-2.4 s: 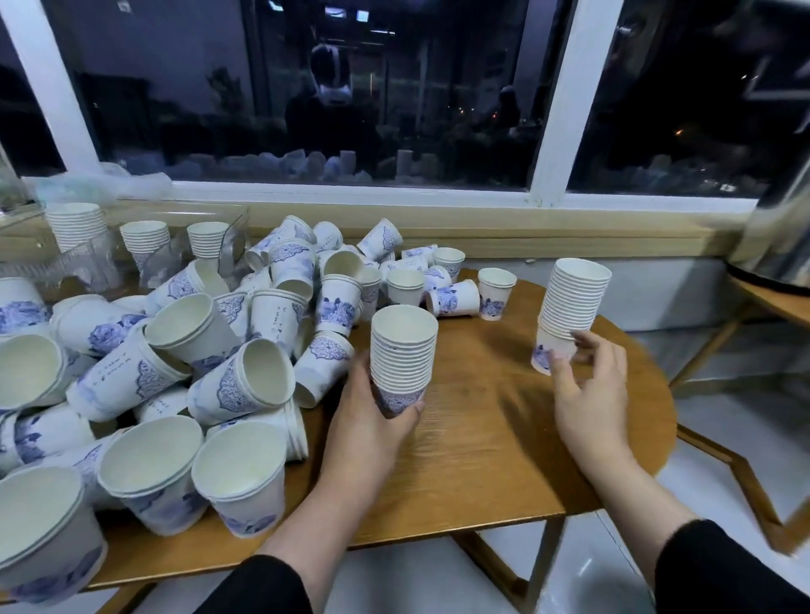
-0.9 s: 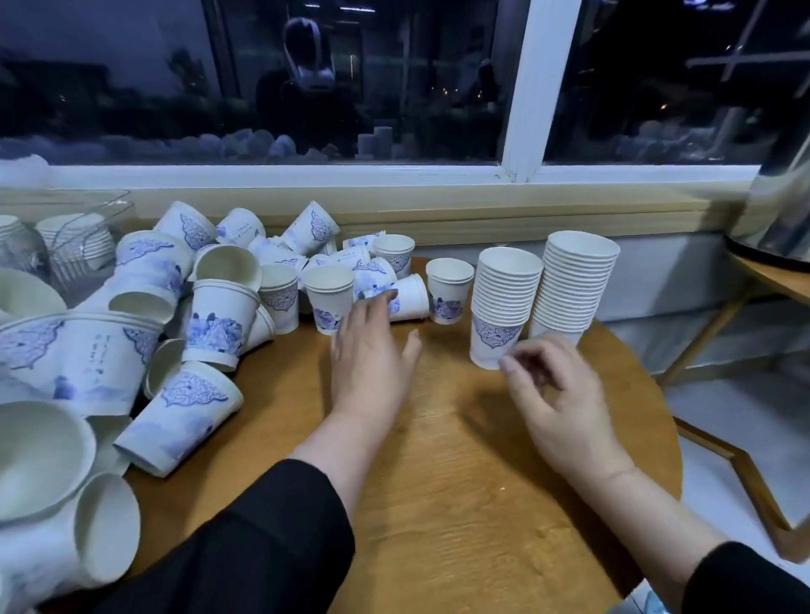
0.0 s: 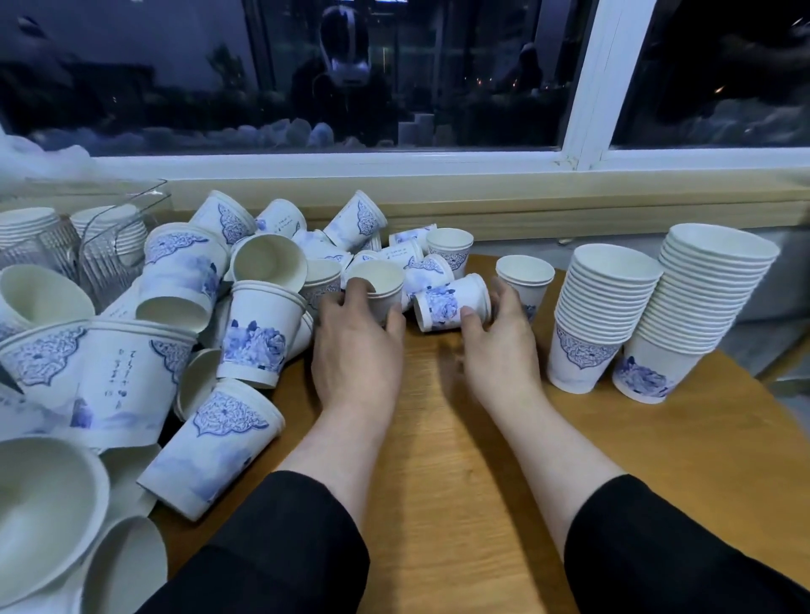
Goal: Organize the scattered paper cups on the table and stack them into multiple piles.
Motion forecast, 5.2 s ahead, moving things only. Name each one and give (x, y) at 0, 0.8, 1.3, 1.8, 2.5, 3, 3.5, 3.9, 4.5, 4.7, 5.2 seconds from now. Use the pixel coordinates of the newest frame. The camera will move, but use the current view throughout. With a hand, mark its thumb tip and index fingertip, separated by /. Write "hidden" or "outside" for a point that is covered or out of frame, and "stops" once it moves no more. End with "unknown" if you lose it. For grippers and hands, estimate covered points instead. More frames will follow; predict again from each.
blue-patterned paper cup: (375, 290) (394, 329) (393, 316) (407, 320) (449, 301) (683, 164) hidden hidden hidden hidden hidden
blue-patterned paper cup: (452, 304) (408, 287) (394, 297) (411, 302) hidden hidden hidden hidden hidden hidden hidden
blue-patterned paper cup: (523, 284) (523, 284) (523, 276) (481, 235) (464, 262) hidden hidden hidden hidden hidden hidden
blue-patterned paper cup: (259, 333) (259, 333) (259, 333) (259, 333) (259, 333) (259, 333) (259, 333) (259, 333) (280, 315) (329, 306) outside
left hand: (394, 303)/(367, 291) (414, 336)/(359, 277) (422, 331)/(372, 284) (436, 336)/(391, 285) (462, 330)/(425, 255) (464, 326)/(433, 259) (442, 316)/(432, 278) (273, 326)/(275, 288) (255, 332)/(246, 284) (308, 319)/(289, 272) (450, 388)/(440, 344)
right hand: (468, 308)/(493, 276) (445, 288)/(431, 263) (486, 291)/(487, 272) (511, 261)/(505, 232) (436, 297)/(466, 265) (666, 130)/(712, 110) (659, 150)/(634, 161) (351, 351)/(353, 321) (304, 315)/(292, 294) (362, 311)/(350, 295) outside

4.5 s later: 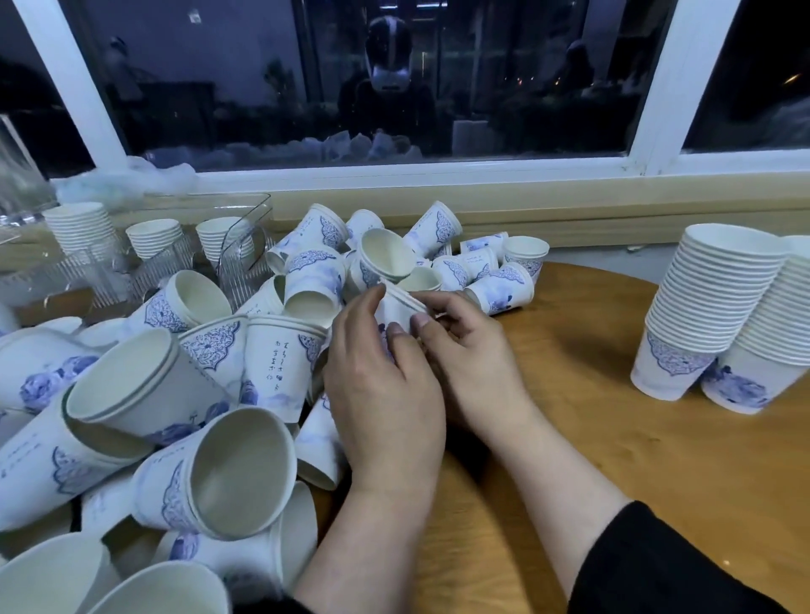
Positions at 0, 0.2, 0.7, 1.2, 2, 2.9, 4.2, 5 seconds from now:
blue-patterned paper cup: (395, 317) (446, 310) outside outside hidden hidden hidden hidden
blue-patterned paper cup: (382, 258) (382, 258) (382, 258) (382, 258) hidden (387, 279) (503, 347) (475, 426)
blue-patterned paper cup: (410, 335) (410, 335) (410, 335) (410, 335) (410, 335) (410, 335) (770, 324) (478, 414)
left hand: (387, 331)/(375, 289) (433, 321)/(411, 279) (551, 388)/(536, 347) (543, 390)/(533, 355) (432, 286)/(423, 254) (376, 293)/(362, 288) (537, 313)/(476, 315) (513, 449)/(433, 367)
right hand: (415, 317)/(406, 298) (477, 315)/(467, 301) outside outside (453, 382)/(454, 345) (425, 390)/(426, 340) (783, 336)/(767, 329) (569, 326)/(543, 309)

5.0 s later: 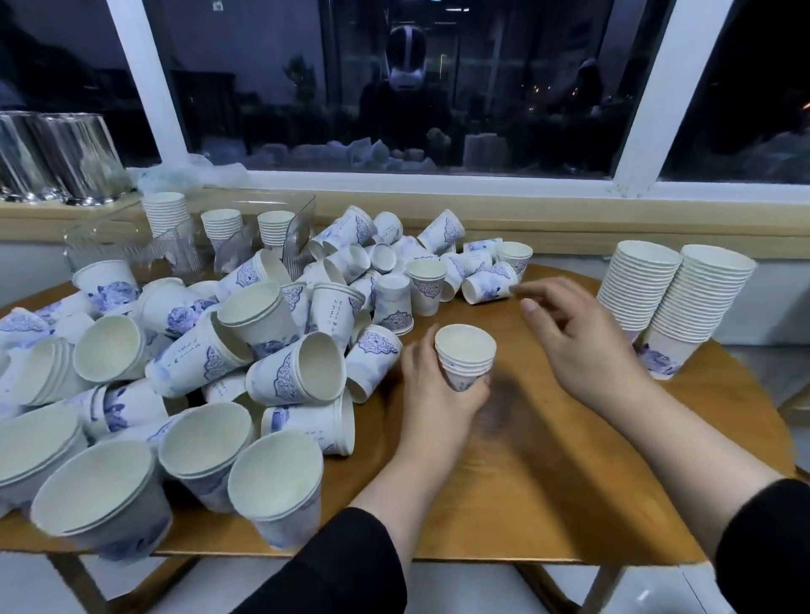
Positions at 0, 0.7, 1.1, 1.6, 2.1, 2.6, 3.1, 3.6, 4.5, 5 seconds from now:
blue-patterned paper cup: (463, 363) (453, 350) (457, 345) (460, 334) (457, 332) (457, 333) (457, 325) (457, 324) (443, 321) (443, 318)
blue-patterned paper cup: (464, 346) (453, 316) hidden hidden hidden hidden hidden hidden hidden hidden
blue-patterned paper cup: (425, 285) (451, 244) (459, 296) (458, 317) (456, 316) hidden hidden hidden hidden hidden
blue-patterned paper cup: (489, 284) (489, 284) (489, 284) (489, 284) (487, 286) (463, 285) (458, 300) (458, 301) hidden hidden
blue-patterned paper cup: (513, 260) (513, 260) (513, 260) (513, 260) (513, 260) (513, 260) (508, 263) (492, 214) (441, 295) (444, 294)
left hand: (487, 379)/(437, 325) (480, 366)/(438, 323) (480, 359)/(439, 320) (479, 354)/(432, 307) (474, 353)/(425, 306) (472, 348)/(441, 312) (472, 345)/(435, 306) (472, 345)/(435, 305) (461, 340)/(419, 303) (458, 338)/(414, 298)
right hand: (524, 297)/(511, 287) (476, 237)/(467, 231) (469, 301)/(453, 300) (512, 284)/(516, 277) (504, 287)/(502, 284) (482, 279)/(466, 269) (507, 270)/(512, 244) (518, 203)/(509, 194) (495, 310)/(492, 291) (453, 280)/(467, 254)

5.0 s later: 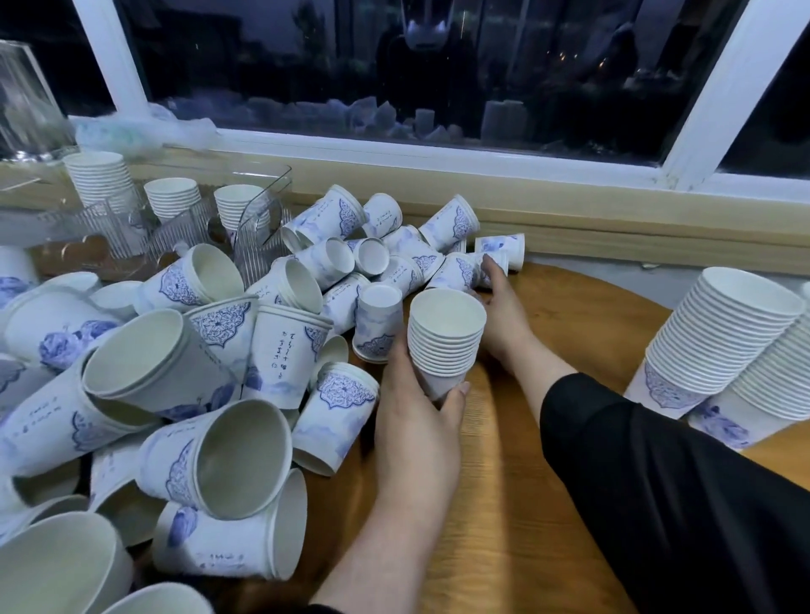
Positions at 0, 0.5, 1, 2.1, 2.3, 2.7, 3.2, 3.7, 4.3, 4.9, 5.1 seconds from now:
blue-patterned paper cup: (443, 354) (443, 354) (445, 359) (456, 350) (456, 350) (455, 344) (457, 320) (458, 317) (455, 319) (454, 309) (456, 308)
blue-patterned paper cup: (452, 275) (466, 289) (481, 280) (461, 307) (465, 307) hidden hidden hidden hidden hidden hidden
blue-patterned paper cup: (487, 268) (487, 268) hidden (497, 276) (533, 221) (462, 295) (462, 275) (464, 275) hidden hidden hidden
blue-patterned paper cup: (500, 251) (500, 251) (500, 251) (500, 251) (500, 251) (500, 251) (500, 251) (492, 256) (477, 207) (459, 262) (459, 261)
left hand: (462, 382)/(407, 323) (465, 384)/(409, 327) (458, 387)/(415, 319) (471, 387)/(415, 319) (468, 387)/(416, 321) (472, 387)/(420, 321) (472, 357)/(428, 300) (474, 358)/(429, 296) (466, 358)/(421, 296) stops
right hand: (460, 290)/(480, 256) (486, 295)/(480, 285) (516, 271)/(493, 249) (522, 273)/(529, 259) (590, 212)/(595, 183) (559, 283)/(539, 280) (514, 283)/(518, 266) (508, 267)/(501, 260) (505, 220)/(482, 201) (491, 227)/(471, 216) (481, 230)/(458, 229)

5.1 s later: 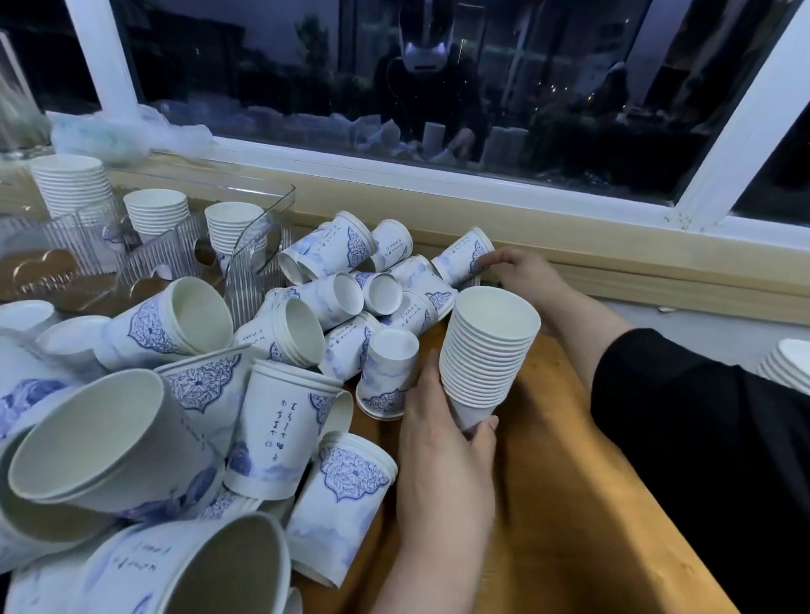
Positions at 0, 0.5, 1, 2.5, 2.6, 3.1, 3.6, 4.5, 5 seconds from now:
tall stack of paper cups: (787, 370) (787, 370) (787, 370) (725, 406) (711, 391) (667, 331) (681, 307) (681, 307) (669, 311)
tall stack of paper cups: outside outside outside (782, 414) (761, 398) (695, 341) (663, 307) (671, 306) (687, 310)
blue-patterned paper cup: (483, 365) (483, 365) (507, 369) (608, 379) (595, 368) (565, 315) (554, 291) (538, 280) (541, 284)
blue-patterned paper cup: (462, 257) (553, 170) (562, 283) hidden hidden hidden hidden hidden hidden
left hand: (487, 418)/(441, 345) (486, 418)/(441, 347) (510, 438)/(462, 358) (609, 446)/(577, 367) (599, 431)/(566, 357) (566, 373)/(541, 311) (556, 341)/(534, 290) (544, 327)/(516, 282) (647, 323)/(623, 291)
right hand: (504, 269)/(477, 266) (625, 168)/(624, 137) (592, 316)/(559, 300) (694, 462)/(775, 409) (681, 445)/(756, 390) (636, 380)/(702, 333) (613, 344)/(668, 303) (629, 341)/(664, 318) (644, 344)/(683, 317)

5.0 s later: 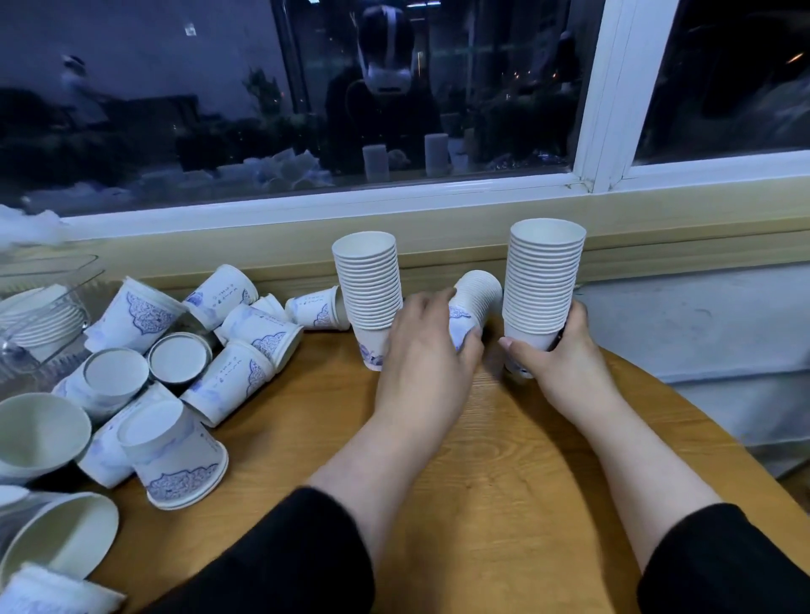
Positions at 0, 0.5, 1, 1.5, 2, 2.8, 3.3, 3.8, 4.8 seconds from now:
tall stack of paper cups: (468, 310) (480, 284) (463, 281) (461, 293) stops
tall stack of paper cups: (539, 294) (550, 289) (534, 284) (516, 300) stops
blue-patterned paper cup: (57, 592) (57, 592) (57, 592) (57, 592) (57, 592) outside (121, 590) (83, 582) hidden
left hand: (473, 324)/(450, 292) (490, 320)/(442, 277) (492, 326)/(443, 290) (427, 380)/(411, 350) (117, 522)/(140, 462) outside outside outside unknown
right hand: (503, 343)/(546, 301) (518, 337)/(556, 297) (508, 337)/(538, 288) (536, 318)/(535, 321) (229, 590)/(227, 560) outside outside outside unknown

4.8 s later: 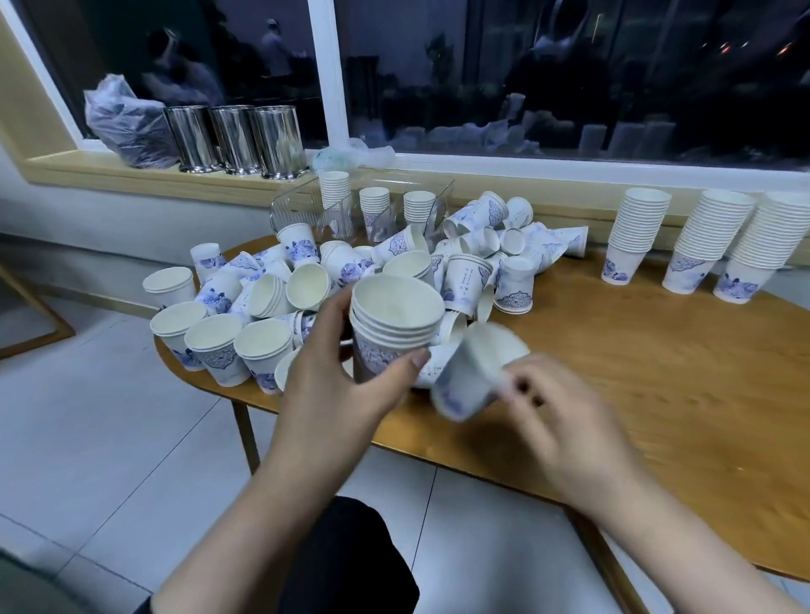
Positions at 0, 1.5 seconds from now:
blue-patterned paper cup: (394, 335) (485, 369)
blue-patterned paper cup: (476, 371) (490, 357)
blue-patterned paper cup: (434, 365) (515, 301)
left hand: (423, 359)/(385, 289) (512, 391)/(475, 332)
right hand: (499, 386)/(495, 387) (553, 297)/(534, 289)

